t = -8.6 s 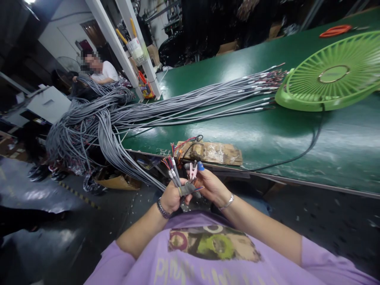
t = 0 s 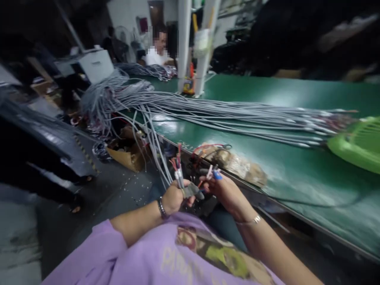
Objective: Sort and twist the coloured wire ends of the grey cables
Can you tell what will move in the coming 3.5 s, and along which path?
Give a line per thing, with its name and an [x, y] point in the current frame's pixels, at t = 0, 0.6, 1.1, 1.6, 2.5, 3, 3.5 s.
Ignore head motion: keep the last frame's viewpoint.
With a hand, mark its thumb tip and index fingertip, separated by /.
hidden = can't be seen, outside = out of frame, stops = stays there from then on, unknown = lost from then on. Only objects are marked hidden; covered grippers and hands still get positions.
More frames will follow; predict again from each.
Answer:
bunch of grey cables with coloured wire ends: [178, 177] [187, 175] [188, 176] [188, 176] [186, 186] [184, 179] [189, 180]
right hand: [211, 167]/[202, 174] [215, 164]/[206, 173] [215, 165]/[208, 171] [219, 165]/[206, 174] [203, 186]/[205, 192] [221, 171]/[207, 180] [218, 167]/[206, 173]

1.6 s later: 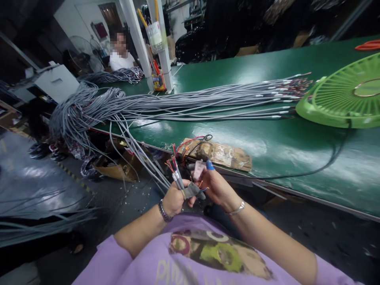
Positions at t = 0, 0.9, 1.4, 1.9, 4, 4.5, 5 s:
bunch of grey cables with coloured wire ends: [178, 179] [178, 190] [175, 183] [179, 182] [182, 192] [183, 193] [170, 188]
left hand: [199, 186]/[195, 197] [198, 187]/[193, 201] [194, 183]/[193, 195] [199, 182]/[195, 195] [201, 194]/[195, 205] [202, 202]/[191, 209] [189, 188]/[189, 199]
right hand: [204, 159]/[194, 170] [194, 186]/[198, 189] [206, 164]/[197, 177] [203, 161]/[194, 170] [201, 186]/[199, 188] [188, 194]/[194, 197] [194, 189]/[196, 194]

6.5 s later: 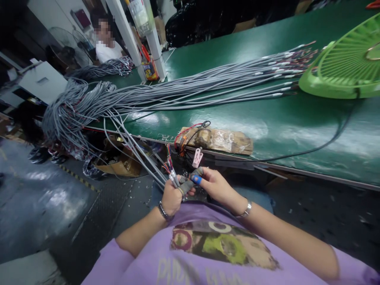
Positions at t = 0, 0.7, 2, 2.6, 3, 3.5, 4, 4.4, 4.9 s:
bunch of grey cables with coloured wire ends: [174, 180] [168, 178] [174, 174] [170, 173] [175, 173] [173, 176] [187, 181] [178, 179] [172, 178]
left hand: [195, 181]/[191, 186] [189, 176]/[185, 183] [195, 171]/[191, 179] [191, 169]/[189, 176] [192, 170]/[190, 177] [193, 172]/[190, 179] [207, 189]/[198, 189] [197, 179]/[192, 185] [190, 179]/[188, 185]
right hand: [188, 178]/[194, 180] [189, 176]/[194, 180] [202, 148]/[183, 158] [200, 150]/[191, 159] [199, 149]/[188, 155] [202, 155]/[191, 164] [190, 183]/[190, 184] [198, 179]/[200, 179] [191, 177]/[195, 180]

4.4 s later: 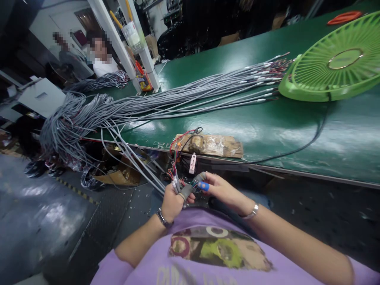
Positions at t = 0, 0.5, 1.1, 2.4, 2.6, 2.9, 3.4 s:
bunch of grey cables with coloured wire ends: [176, 185] [170, 185] [169, 185] [164, 185] [164, 180] [172, 176] [173, 178]
left hand: [194, 184]/[190, 191] [187, 185]/[187, 191] [188, 184]/[187, 191] [182, 181]/[183, 188] [186, 180]/[186, 187] [192, 174]/[193, 182] [195, 174]/[194, 184]
right hand: [195, 184]/[197, 184] [188, 183]/[192, 186] [185, 184]/[187, 186] [196, 171]/[196, 179] [197, 161]/[192, 171] [195, 157]/[195, 168] [194, 154]/[187, 165]

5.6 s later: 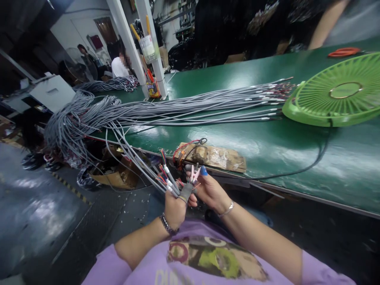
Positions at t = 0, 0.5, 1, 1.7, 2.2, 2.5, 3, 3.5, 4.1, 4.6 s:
bunch of grey cables with coloured wire ends: [172, 186] [172, 187] [168, 189] [173, 185] [175, 187] [175, 188] [172, 190] [182, 197] [173, 191] [177, 184]
left hand: [191, 183]/[193, 191] [190, 185]/[191, 193] [186, 185]/[187, 192] [191, 183]/[190, 189] [193, 184]/[190, 190] [192, 183]/[189, 190] [188, 187]/[186, 193] [202, 200]/[193, 202] [191, 189]/[191, 196] [194, 184]/[196, 192]
right hand: [200, 166]/[185, 175] [200, 166]/[190, 172] [200, 168]/[190, 173] [199, 168]/[191, 168] [199, 168]/[191, 169] [200, 166]/[191, 170] [204, 173]/[192, 180] [189, 194]/[191, 196] [201, 167]/[195, 178] [199, 167]/[197, 176]

